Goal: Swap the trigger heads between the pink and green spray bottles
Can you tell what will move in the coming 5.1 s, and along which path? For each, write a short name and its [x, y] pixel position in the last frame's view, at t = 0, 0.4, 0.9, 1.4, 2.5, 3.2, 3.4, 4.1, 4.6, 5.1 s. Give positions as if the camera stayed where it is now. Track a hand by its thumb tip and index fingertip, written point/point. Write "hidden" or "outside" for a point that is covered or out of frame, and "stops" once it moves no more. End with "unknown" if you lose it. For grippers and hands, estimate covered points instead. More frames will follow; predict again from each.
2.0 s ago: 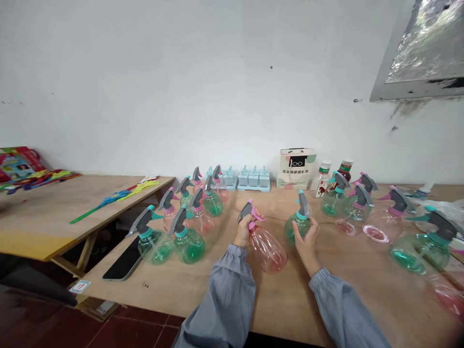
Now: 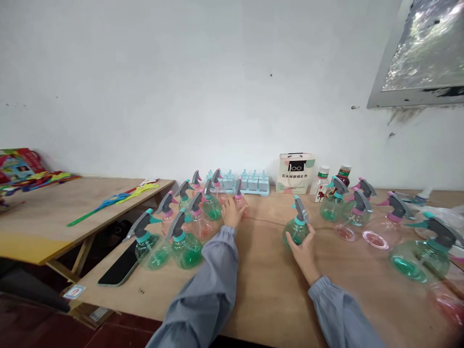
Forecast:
pink spray bottle: [239, 202] [235, 189] stops
green spray bottle: [296, 228] [292, 228] [286, 229] [261, 239] [254, 254] [254, 251] [238, 234] [233, 200] stops
pink spray bottle: [352, 220] [352, 220] [352, 220] [352, 220] [349, 219] [326, 222] [324, 223] [309, 224] [296, 228] [264, 244]
left hand: [245, 207]/[235, 200] [243, 191]/[233, 186] [287, 225]/[276, 203] [266, 221]/[262, 210] [255, 222]/[257, 220] [251, 215]/[252, 222] [245, 211]/[243, 213] [234, 185]/[227, 183] [269, 211]/[256, 193] [274, 227]/[268, 211]
right hand: [287, 233]/[305, 223] [283, 236]/[301, 223] [278, 241]/[291, 225] [289, 240]/[297, 224] [332, 223]/[364, 221] [311, 229]/[337, 220] [310, 229]/[335, 220] [300, 232]/[319, 221] [284, 239]/[304, 223] [314, 221]/[331, 212]

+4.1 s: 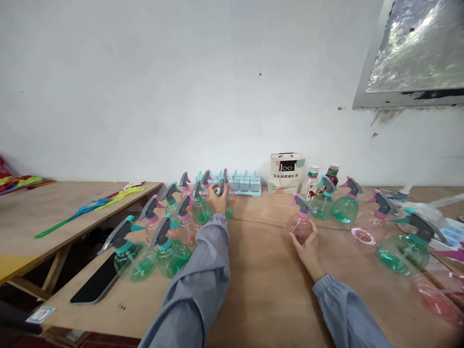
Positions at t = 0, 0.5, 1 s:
pink spray bottle: [300, 224] [288, 229] [255, 247]
left hand: [225, 186]/[217, 185] [260, 212]/[247, 195] [265, 229]/[259, 213]
right hand: [291, 232]/[310, 220] [276, 240]/[296, 223] [305, 221]/[321, 212]

